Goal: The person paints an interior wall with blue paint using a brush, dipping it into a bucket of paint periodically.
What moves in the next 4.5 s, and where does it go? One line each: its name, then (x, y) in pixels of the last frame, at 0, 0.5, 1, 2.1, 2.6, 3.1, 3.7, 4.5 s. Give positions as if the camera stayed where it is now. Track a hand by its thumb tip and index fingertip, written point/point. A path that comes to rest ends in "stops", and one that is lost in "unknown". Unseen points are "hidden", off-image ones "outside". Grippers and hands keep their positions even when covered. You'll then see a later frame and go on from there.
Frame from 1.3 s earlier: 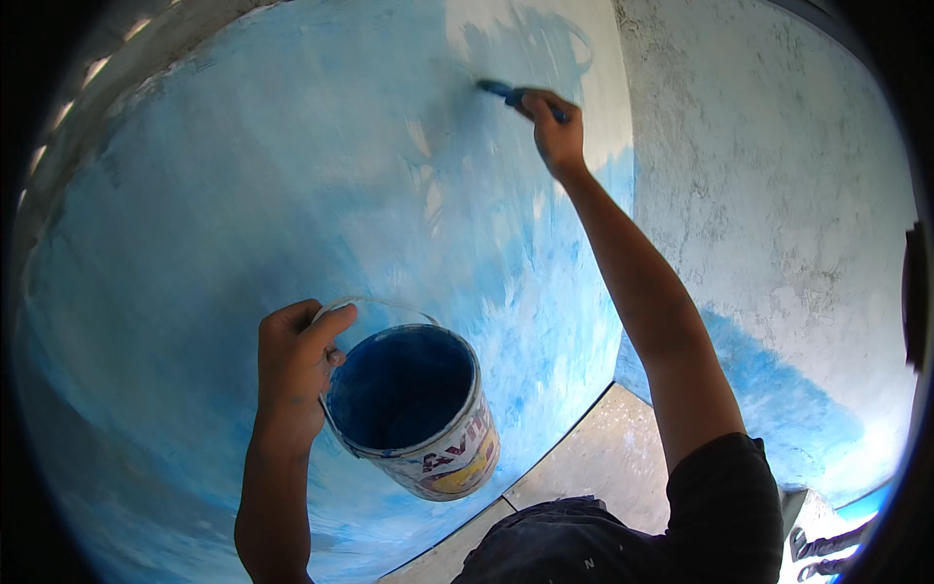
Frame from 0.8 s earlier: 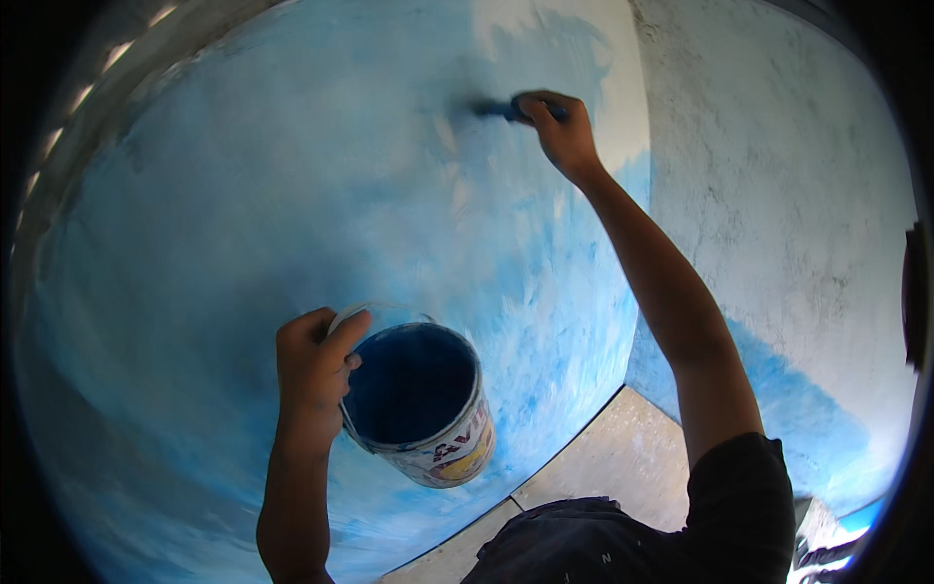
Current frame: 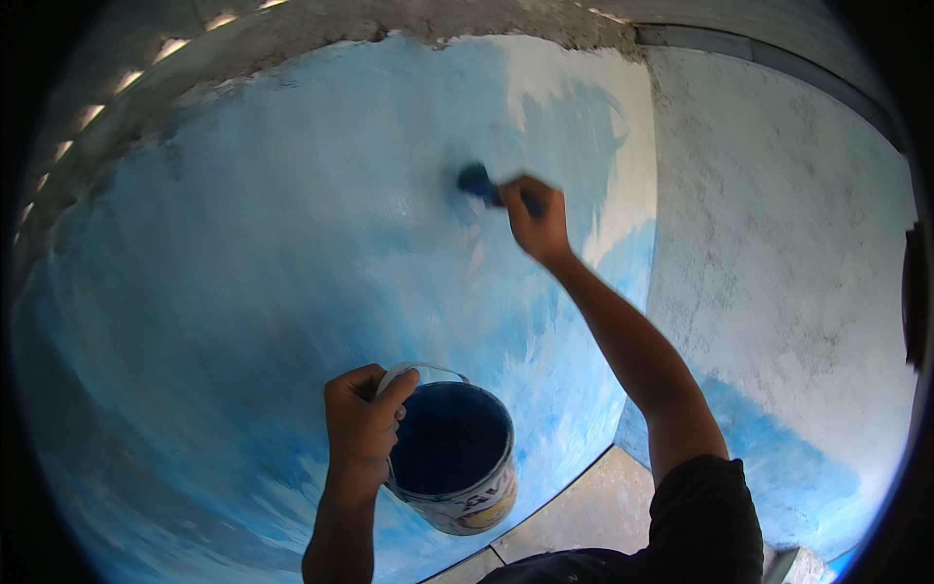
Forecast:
blue paintbrush: (495, 193) (486, 183) (501, 251) (498, 323) (485, 315) (468, 268) (551, 229) (593, 220)
left hand: (414, 371)/(407, 402) (401, 376)/(397, 409) (416, 370)/(411, 405) (426, 373)/(414, 404) (413, 378)/(405, 407) (416, 389)/(410, 414) (438, 390)/(431, 415) (458, 387)/(453, 410)
right hand: (506, 191)/(500, 197) (496, 182)/(488, 187) (505, 227)/(500, 239) (500, 313)/(500, 324) (493, 327)/(488, 325) (481, 289)/(470, 279) (576, 223)/(564, 219) (617, 218)/(607, 222)

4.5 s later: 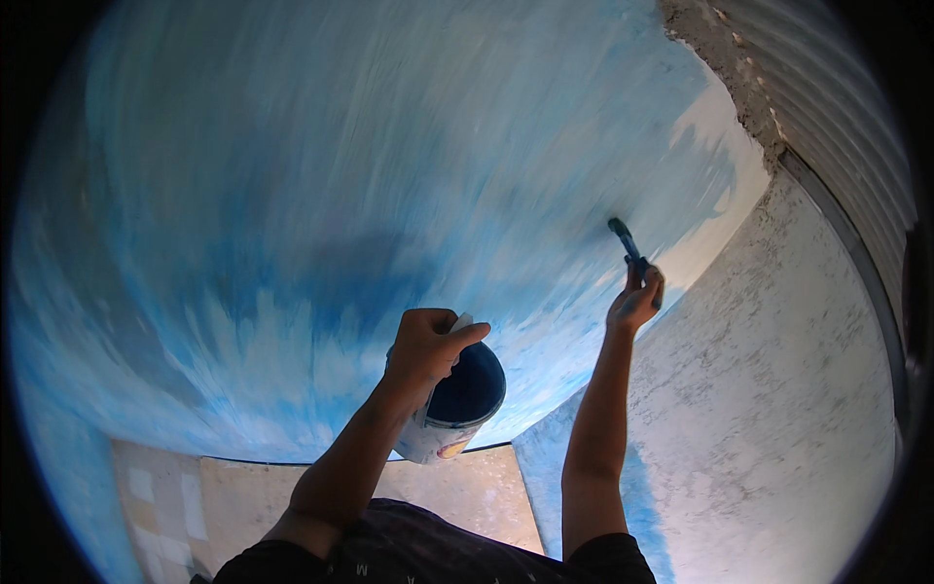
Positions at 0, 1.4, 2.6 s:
white bucket of blue paint: (454, 401) (458, 398) (429, 406)
blue paintbrush: (635, 258) (603, 294) (498, 441)
left hand: (485, 331)/(467, 348) (468, 334)/(451, 355) (436, 394)/(425, 415)
right hand: (654, 269)/(644, 267) (620, 306)/(613, 303) (521, 438)/(519, 436)

